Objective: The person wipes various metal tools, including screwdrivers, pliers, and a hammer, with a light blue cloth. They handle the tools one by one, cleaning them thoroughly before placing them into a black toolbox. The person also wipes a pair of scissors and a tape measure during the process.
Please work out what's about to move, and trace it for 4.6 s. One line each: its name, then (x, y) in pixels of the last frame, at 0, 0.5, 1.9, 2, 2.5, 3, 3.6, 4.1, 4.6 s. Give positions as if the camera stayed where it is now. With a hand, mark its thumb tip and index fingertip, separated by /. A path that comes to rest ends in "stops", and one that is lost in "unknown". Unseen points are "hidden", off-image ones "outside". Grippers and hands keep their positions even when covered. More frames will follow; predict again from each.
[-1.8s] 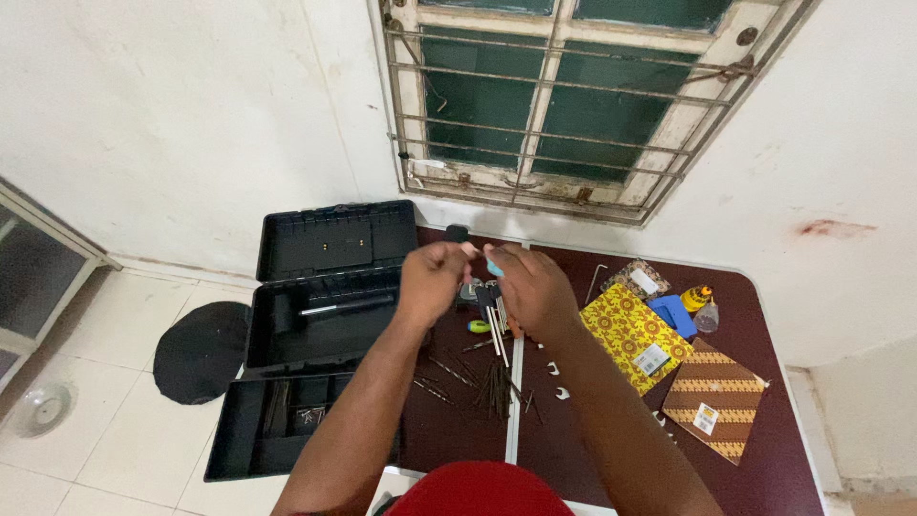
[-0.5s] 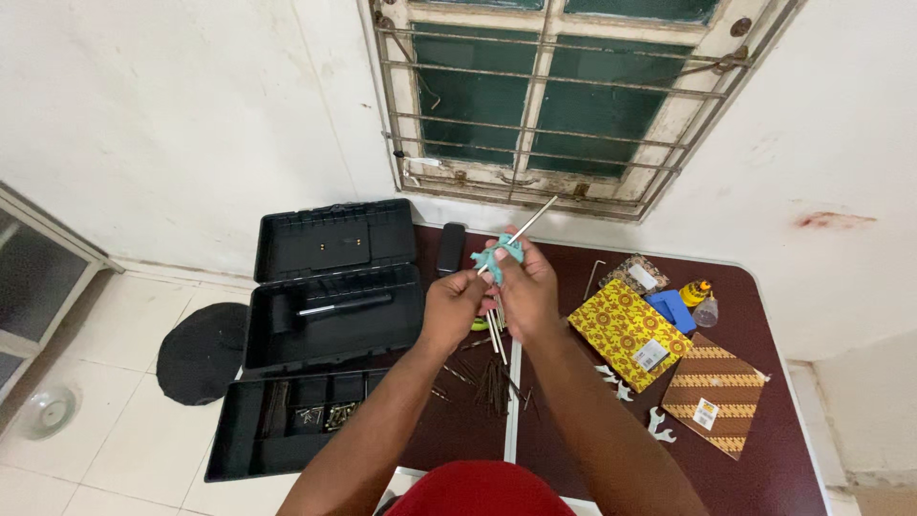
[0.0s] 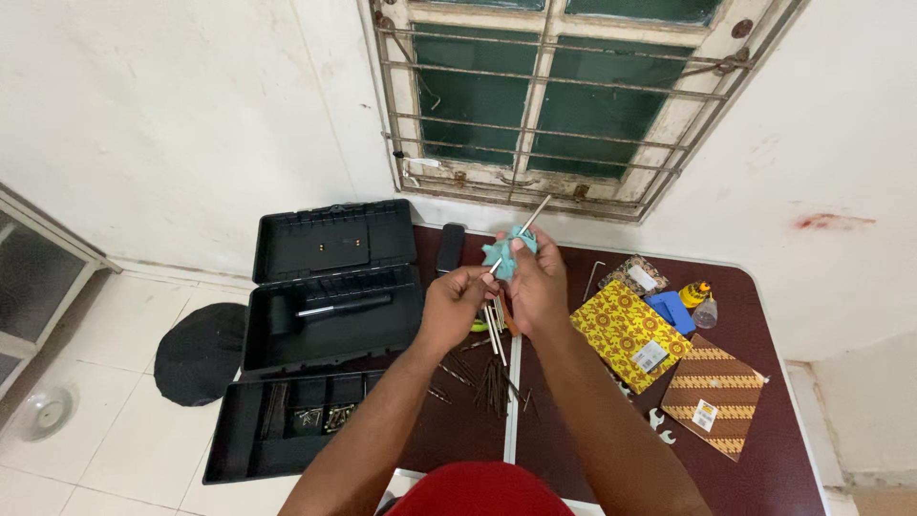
light blue cloth: (507, 252) (521, 235) (485, 279) (491, 281) (495, 289) (499, 288) (497, 288) (500, 296) (512, 273)
long silver hex key: (520, 234) (513, 245) (467, 258) (451, 249) (453, 250) (454, 251) (455, 258) (479, 269) (509, 249)
left hand: (489, 278)/(497, 275) (488, 292)/(491, 287) (468, 257)/(473, 250) (450, 246)/(454, 239) (445, 249)/(444, 241) (444, 248)/(441, 241) (452, 257)/(447, 248) (485, 276)/(487, 269) (508, 306)/(512, 307)
right hand: (519, 243)/(520, 226) (523, 235)/(521, 219) (481, 289)/(477, 259) (490, 290)/(484, 265) (499, 286)/(494, 271) (504, 283)/(497, 272) (506, 281)/(501, 270) (494, 293)/(492, 269) (513, 268)/(516, 247)

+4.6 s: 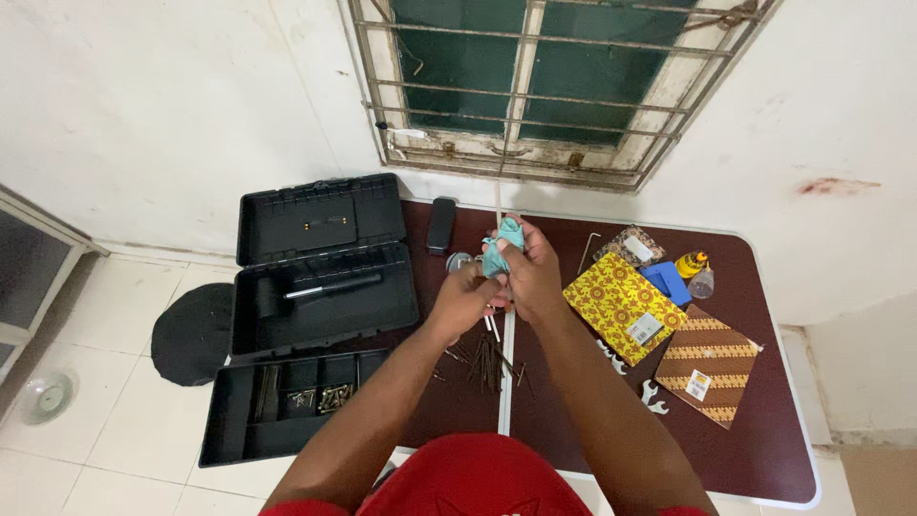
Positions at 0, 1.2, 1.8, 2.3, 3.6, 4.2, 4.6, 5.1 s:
light blue cloth: (502, 247) (549, 222) (495, 275) (496, 283) (541, 293) (514, 237) (491, 238) (480, 243)
long silver hex key: (499, 222) (493, 261) (474, 262) (483, 269) (548, 275) (512, 230) (484, 228) (476, 228)
hex key set in black holder: (490, 321) (490, 321) (490, 321) (490, 321) (494, 260) (485, 229) (450, 245) (434, 262)
left hand: (498, 280)/(502, 282) (446, 265)/(446, 262) (456, 255)/(459, 247) (481, 278)/(481, 259) (470, 288)/(469, 291) (470, 274)/(468, 267) (453, 276)/(450, 266) (451, 281)/(450, 272)
right hand: (502, 242)/(506, 220) (550, 217)/(556, 192) (488, 285)/(492, 258) (491, 300)/(496, 275) (544, 283)/(548, 273) (518, 226)/(525, 214) (491, 228)/(496, 213) (476, 230)/(483, 214)

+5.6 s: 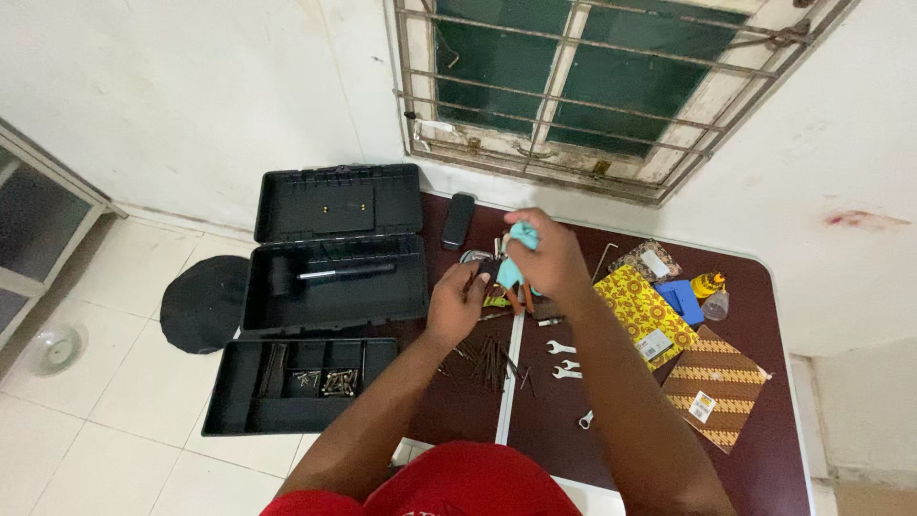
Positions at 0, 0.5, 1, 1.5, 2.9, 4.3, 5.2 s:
light blue cloth: (517, 251) (510, 231) (537, 269) (534, 284) (567, 288) (578, 277) (528, 300)
hex key set in black holder: (489, 268) (484, 273) (491, 263) (511, 276) (533, 282) (519, 280) (487, 283)
shorter silver hex key: (602, 259) (602, 259) (602, 259) (602, 259) (602, 259) (582, 254) (519, 275)
left hand: (483, 277)/(479, 266) (480, 268)/(486, 255) (477, 260)/(483, 258) (492, 270)/(501, 266) (518, 282)/(518, 279) (507, 280)/(509, 280) (474, 281)/(472, 279)
right hand: (510, 243)/(508, 223) (495, 280)/(476, 252) (547, 279)/(553, 247) (515, 289)/(525, 273) (570, 288)/(569, 281) (580, 279)/(590, 277) (525, 303)/(529, 290)

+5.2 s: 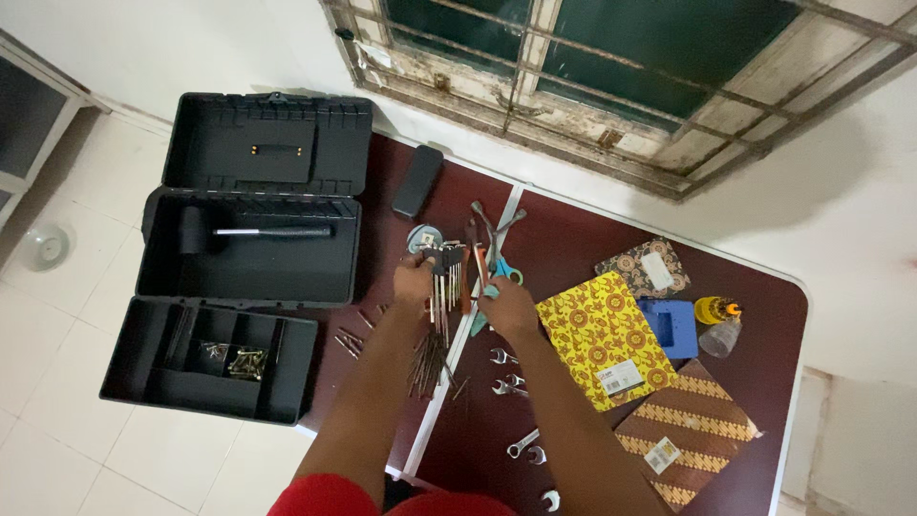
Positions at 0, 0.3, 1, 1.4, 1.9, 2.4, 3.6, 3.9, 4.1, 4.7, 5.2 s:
light blue cloth: (487, 295) (480, 303) (469, 313) (499, 285) (492, 276) (465, 285) (473, 255) (440, 262) (446, 264) (414, 295) (463, 255)
hex key set in black holder: (444, 267) (437, 267) (399, 356) stops
shorter silver hex key: (480, 265) (470, 271) (452, 284) (466, 279) (471, 311) (423, 320) (469, 277) (456, 255) (453, 247) (393, 258) (382, 244)
left hand: (432, 260)/(432, 255) (432, 260)/(425, 253) (454, 278)/(460, 280) (464, 282)/(473, 275) (479, 301)/(486, 306) (422, 315)/(422, 319) (442, 299)/(457, 314) (436, 289)/(453, 300) (417, 275)/(427, 252) (410, 234)/(424, 231) (408, 230)/(410, 228)
right hand: (481, 299)/(492, 283) (473, 305)/(484, 288) (458, 320)/(465, 299) (522, 282)/(516, 258) (497, 277)/(515, 240) (470, 282)/(473, 250) (490, 260)/(504, 235) (455, 262)/(461, 238) (455, 259)/(457, 234) (414, 288)/(412, 273) (475, 257)/(479, 234)

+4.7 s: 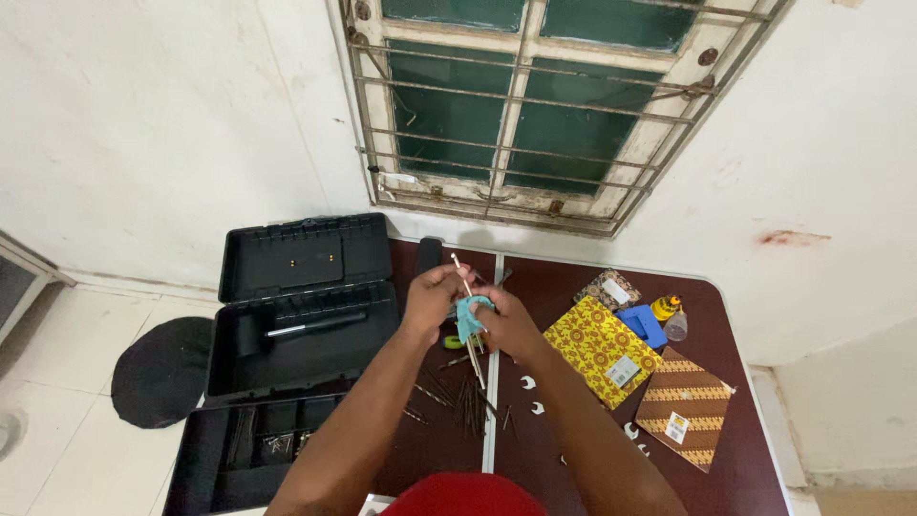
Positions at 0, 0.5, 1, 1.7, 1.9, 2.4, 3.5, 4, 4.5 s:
light blue cloth: (471, 314) (498, 279) (486, 259) (481, 265) (479, 266) (484, 263) (474, 273) (469, 302) (475, 307)
shorter silver hex key: (463, 281) (455, 272) (485, 282) (477, 280) (479, 280) (487, 271) (482, 264) (463, 282) (447, 278)
left hand: (461, 271)/(468, 270) (462, 267)/(460, 268) (482, 293)/(481, 287) (470, 290)/(476, 308) (469, 298)/(466, 311) (475, 302)/(488, 310) (471, 293)/(465, 288) (456, 276)/(464, 275) (426, 256)/(431, 259)
right hand: (472, 306)/(465, 300) (508, 277)/(504, 265) (492, 256)/(496, 233) (492, 258)/(489, 243) (494, 259)/(498, 239) (497, 258)/(508, 239) (483, 264)/(477, 252) (468, 302)/(466, 291) (470, 310)/(468, 298)

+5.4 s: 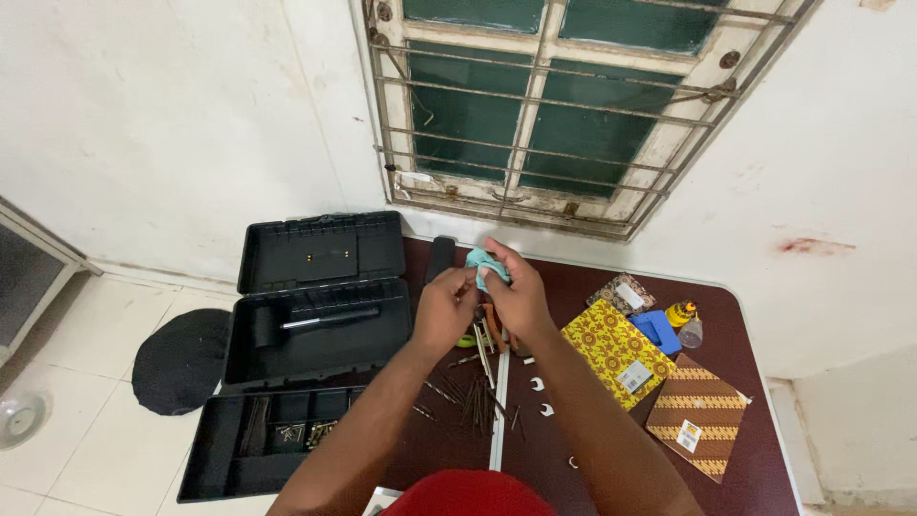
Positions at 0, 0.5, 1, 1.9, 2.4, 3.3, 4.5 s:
light blue cloth: (486, 267) (495, 256) (491, 266) (480, 284) (469, 322) (464, 276) (478, 274)
shorter silver hex key: (477, 282) (488, 282) (493, 274) (485, 264) (448, 273) (454, 292) (492, 260)
left hand: (475, 286)/(480, 272) (473, 304)/(483, 307) (471, 309)/(484, 312) (472, 309)/(470, 299) (447, 265)/(451, 264) (460, 296)/(461, 291) (476, 305)/(487, 304)
right hand: (482, 270)/(486, 238) (501, 259)/(505, 236) (501, 259)/(500, 241) (486, 281)/(481, 269) (468, 318)/(464, 306) (463, 284)/(461, 267) (485, 278)/(481, 270)

